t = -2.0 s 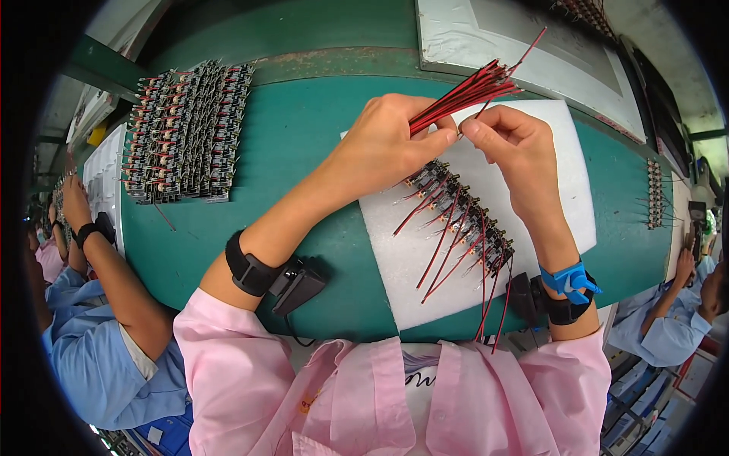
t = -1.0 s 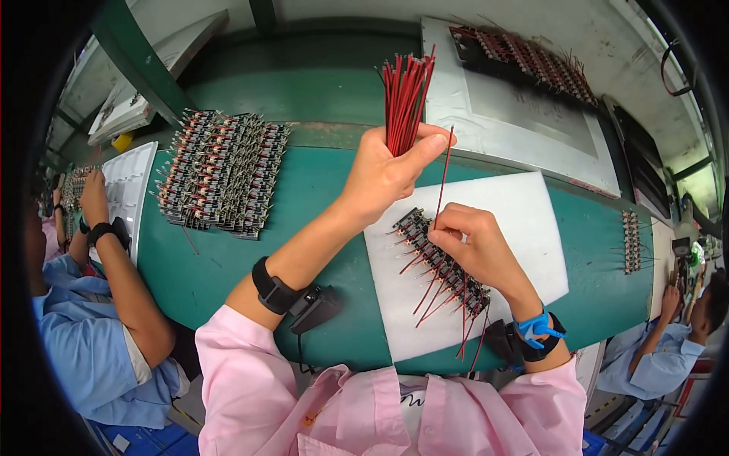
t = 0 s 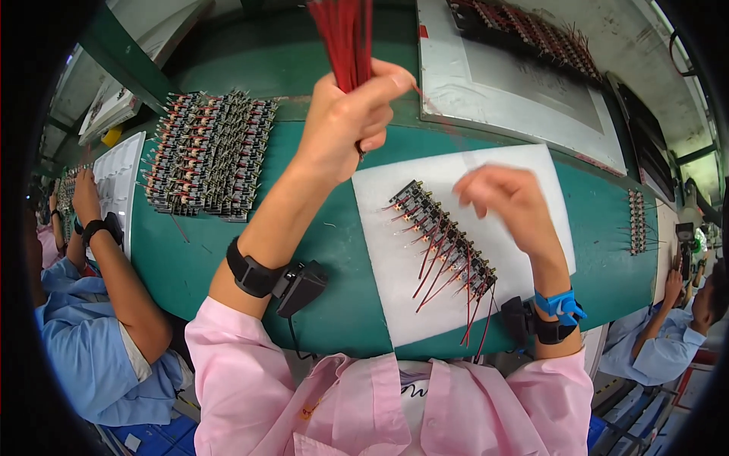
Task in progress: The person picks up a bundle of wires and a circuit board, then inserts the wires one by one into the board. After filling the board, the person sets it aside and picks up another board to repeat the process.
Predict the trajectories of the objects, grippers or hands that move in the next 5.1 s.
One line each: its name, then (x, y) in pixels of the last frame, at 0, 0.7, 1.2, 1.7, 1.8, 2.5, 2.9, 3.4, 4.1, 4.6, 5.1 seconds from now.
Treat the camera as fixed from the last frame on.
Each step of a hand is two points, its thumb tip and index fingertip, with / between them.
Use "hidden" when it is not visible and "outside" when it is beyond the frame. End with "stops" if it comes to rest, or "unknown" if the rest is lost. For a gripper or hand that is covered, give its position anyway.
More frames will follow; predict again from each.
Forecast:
bundle of red wires: (347, 51) (454, 127) (445, 137) (445, 132) (450, 134) (436, 137) (434, 132) (428, 123) (447, 159) (437, 138) (424, 128)
single red wire: (444, 123) (543, 121) (505, 117) (501, 112) (503, 113) (490, 114) (493, 128) (510, 131) (488, 153) (478, 143) (471, 142)
left hand: (405, 80)/(403, 89) (476, 173)/(468, 176) (465, 183)/(455, 187) (464, 185)/(450, 185) (461, 185)/(449, 183) (458, 189)/(447, 186) (454, 182)/(443, 173) (454, 175)/(438, 176) (441, 199)/(429, 203) (436, 176)/(415, 184) (428, 159)/(405, 171)
right hand: (476, 191)/(473, 187) (496, 156)/(492, 161) (473, 164)/(475, 182) (468, 163)/(471, 181) (468, 163)/(471, 182) (463, 161)/(463, 177) (460, 155)/(455, 168) (461, 164)/(457, 167) (449, 198)/(452, 202) (445, 192)/(449, 198) (442, 192)/(449, 200)

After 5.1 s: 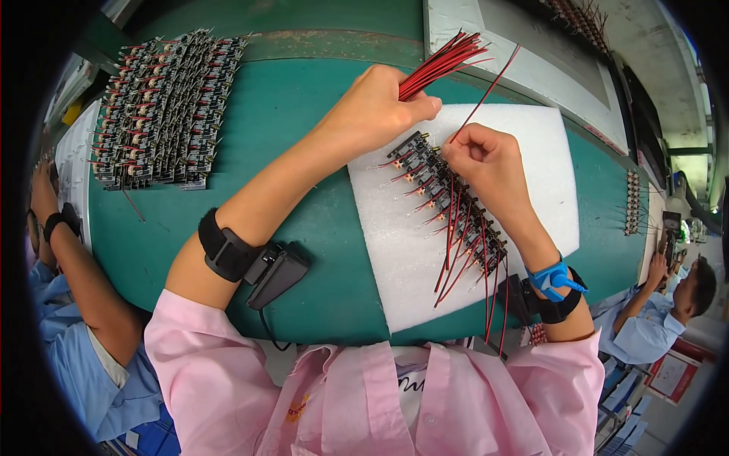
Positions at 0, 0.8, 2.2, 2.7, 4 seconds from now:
bundle of red wires: (433, 70) (434, 73) (428, 61) (362, 32) (419, 24)
single red wire: (486, 93) (497, 105) (474, 117) (413, 211) (403, 221)
left hand: (437, 107)/(406, 120) (435, 110)/(407, 121) (441, 105)/(421, 111) (398, 28)/(413, 66) (449, 45)/(456, 75)
right hand: (448, 147)/(455, 157) (447, 151)/(454, 158) (451, 150)/(461, 157) (454, 159)/(454, 155) (477, 97)/(473, 111)

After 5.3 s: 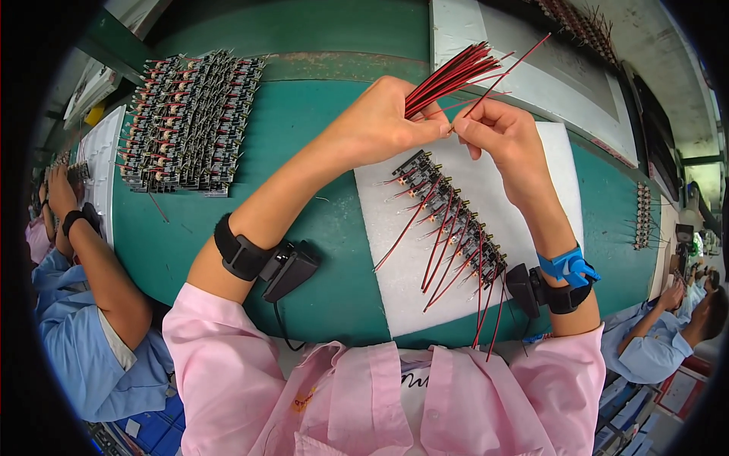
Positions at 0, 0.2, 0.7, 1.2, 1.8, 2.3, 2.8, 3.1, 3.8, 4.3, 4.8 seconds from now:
bundle of red wires: (442, 82) (441, 84) (441, 83) (450, 90) outside (399, 19) (451, 77) (444, 70) (448, 76) (452, 83) (461, 100)
single red wire: (502, 78) (497, 76) (496, 78) (497, 78) (445, 93) (536, 59) (499, 62) (489, 47) (524, 70) (518, 71) (507, 85)
left hand: (448, 129)/(432, 133) (445, 130)/(429, 133) (445, 130)/(430, 134) (442, 133)/(424, 136) (403, 43)/(400, 36) (435, 75)/(430, 72) (471, 121)/(453, 133) (472, 122)/(455, 133) (465, 131)/(453, 137) (461, 134)/(448, 136) (441, 139)/(427, 138)
right hand: (459, 122)/(461, 133) (454, 123)/(458, 135) (454, 122)/(460, 136) (451, 124)/(458, 138) (455, 172)/(469, 180) (526, 110)/(514, 127) (471, 120)/(470, 124) (472, 118)/(474, 121) (480, 111)/(473, 117) (477, 112)/(472, 119) (454, 135)/(456, 140)

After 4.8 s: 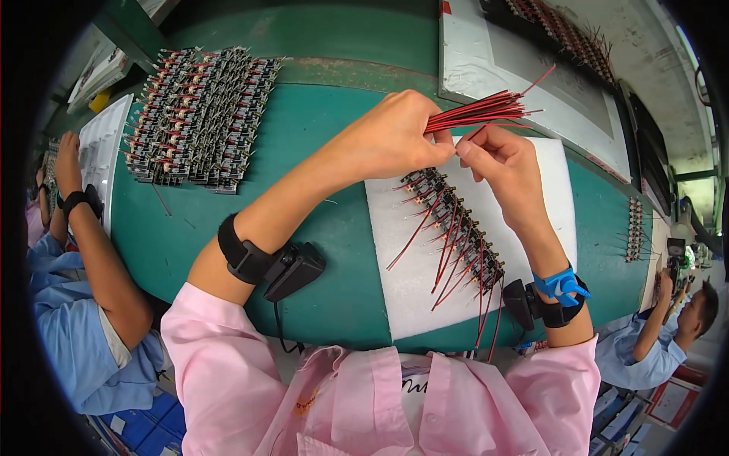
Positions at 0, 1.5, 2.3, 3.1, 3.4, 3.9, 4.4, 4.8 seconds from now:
bundle of red wires: (469, 114) (448, 128) (445, 129) (344, 105) (339, 122) hidden (146, 328) (350, 119)
single red wire: (513, 103) (491, 125) (477, 110) hidden hidden hidden hidden hidden
left hand: (449, 150)/(435, 149) (422, 167)/(403, 152) (421, 171)/(403, 157) (429, 22)/(380, 48) (458, 8)/(371, 42) unknown
right hand: (461, 147)/(462, 152) (449, 168)/(455, 175) (449, 165)/(453, 171) (452, 173)/(451, 170) (456, 178)/(452, 171) (563, 266)/(551, 269) outside (577, 377)/(572, 367)

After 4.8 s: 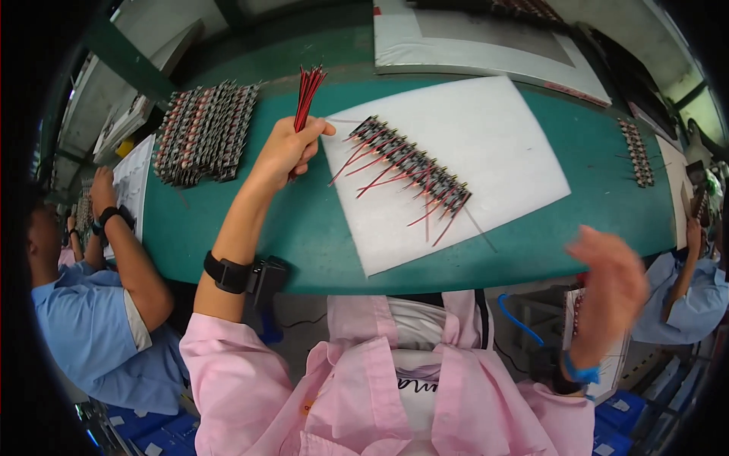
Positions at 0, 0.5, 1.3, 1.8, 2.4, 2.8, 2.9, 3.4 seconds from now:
bundle of red wires: (305, 105) (341, 100) (336, 101) (330, 105) (308, 97) (293, 111) (289, 115) (270, 134)
circuit board strip: (412, 163) (414, 167) (414, 166) (417, 163) (634, 233) (657, 239) (653, 234) (652, 227)
left hand: (323, 115)/(330, 136) (353, 117)/(354, 136) (351, 119)/(353, 138) (345, 123)/(351, 139) (339, 118)/(347, 133) unknown
right hand: (590, 285)/(580, 276) (464, 229)/(483, 195) (468, 217)/(474, 221) (476, 200)/(472, 210) (645, 288)/(644, 284) (662, 279)/(659, 279) (659, 273)/(657, 274) (650, 271)/(648, 263)

